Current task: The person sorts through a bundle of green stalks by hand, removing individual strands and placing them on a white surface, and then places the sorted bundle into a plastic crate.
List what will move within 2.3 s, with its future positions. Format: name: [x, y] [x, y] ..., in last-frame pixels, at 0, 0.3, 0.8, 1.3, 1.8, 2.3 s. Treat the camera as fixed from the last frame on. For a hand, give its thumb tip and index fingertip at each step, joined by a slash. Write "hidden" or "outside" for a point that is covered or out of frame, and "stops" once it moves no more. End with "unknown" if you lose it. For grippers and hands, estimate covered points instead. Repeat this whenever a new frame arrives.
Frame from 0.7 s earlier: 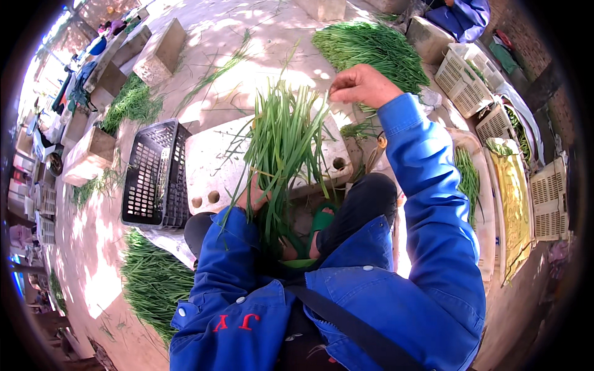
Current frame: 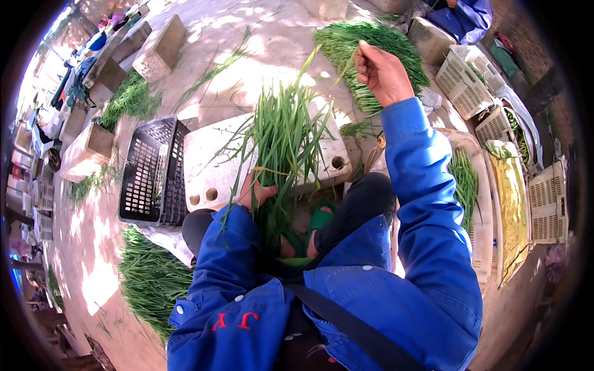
bundle of green stalks: [278, 151] [284, 151] [267, 144] [277, 147] [273, 143] [273, 142]
left hand: [280, 187]/[277, 171] [282, 189]/[280, 175] [270, 180]/[268, 171] [272, 182]/[271, 170] [272, 181]/[271, 170] [269, 176]/[268, 166]
right hand: [355, 49]/[353, 60] [314, 66]/[316, 72] [351, 110]/[349, 105] [320, 109]/[313, 102] [320, 114]/[321, 106] [314, 104]/[319, 110]

